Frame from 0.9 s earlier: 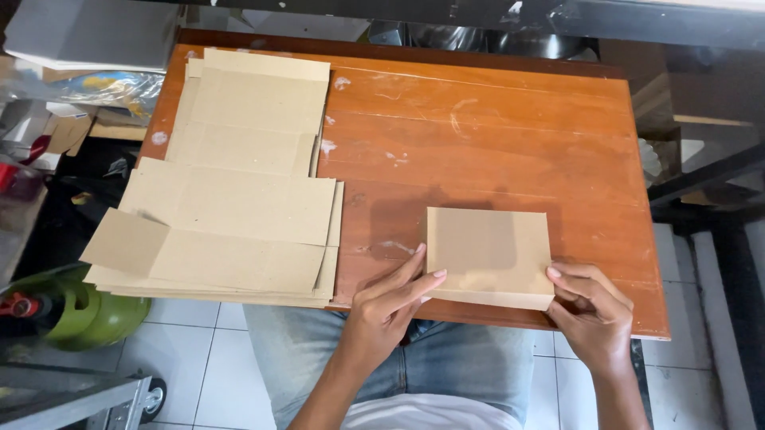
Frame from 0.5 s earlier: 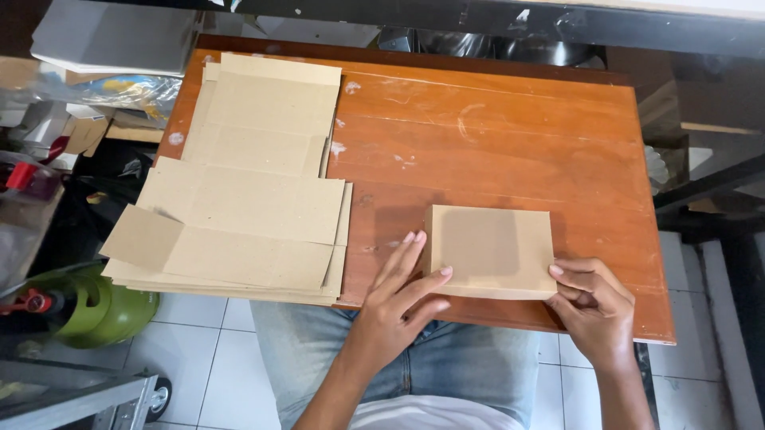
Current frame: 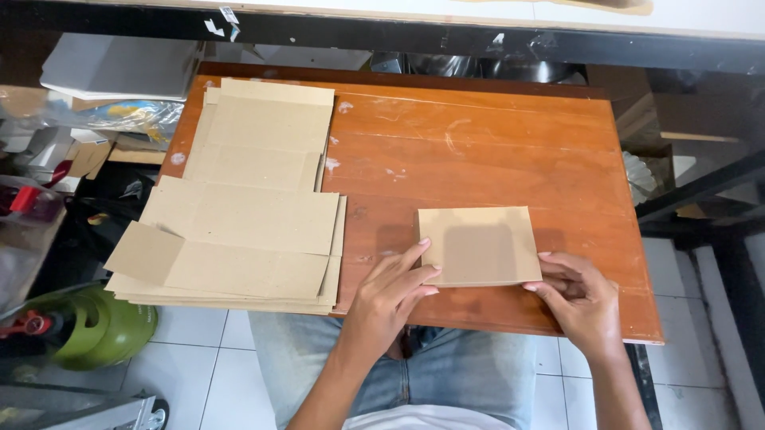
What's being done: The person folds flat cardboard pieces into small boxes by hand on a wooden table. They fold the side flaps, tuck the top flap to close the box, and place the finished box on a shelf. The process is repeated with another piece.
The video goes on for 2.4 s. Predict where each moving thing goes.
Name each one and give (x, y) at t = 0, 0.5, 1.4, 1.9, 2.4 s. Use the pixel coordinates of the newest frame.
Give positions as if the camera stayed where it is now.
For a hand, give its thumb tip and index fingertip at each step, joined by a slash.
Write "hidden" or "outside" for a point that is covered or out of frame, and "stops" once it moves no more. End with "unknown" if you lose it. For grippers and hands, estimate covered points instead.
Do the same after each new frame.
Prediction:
folded brown cardboard box: (478, 246) (477, 243) outside outside outside
left hand: (432, 285)/(432, 272) (458, 298)/(448, 208) (310, 248)/(294, 223) (314, 252)/(294, 221) (306, 254)/(291, 224)
right hand: (531, 287)/(547, 256) (509, 294)/(493, 208) outside unknown

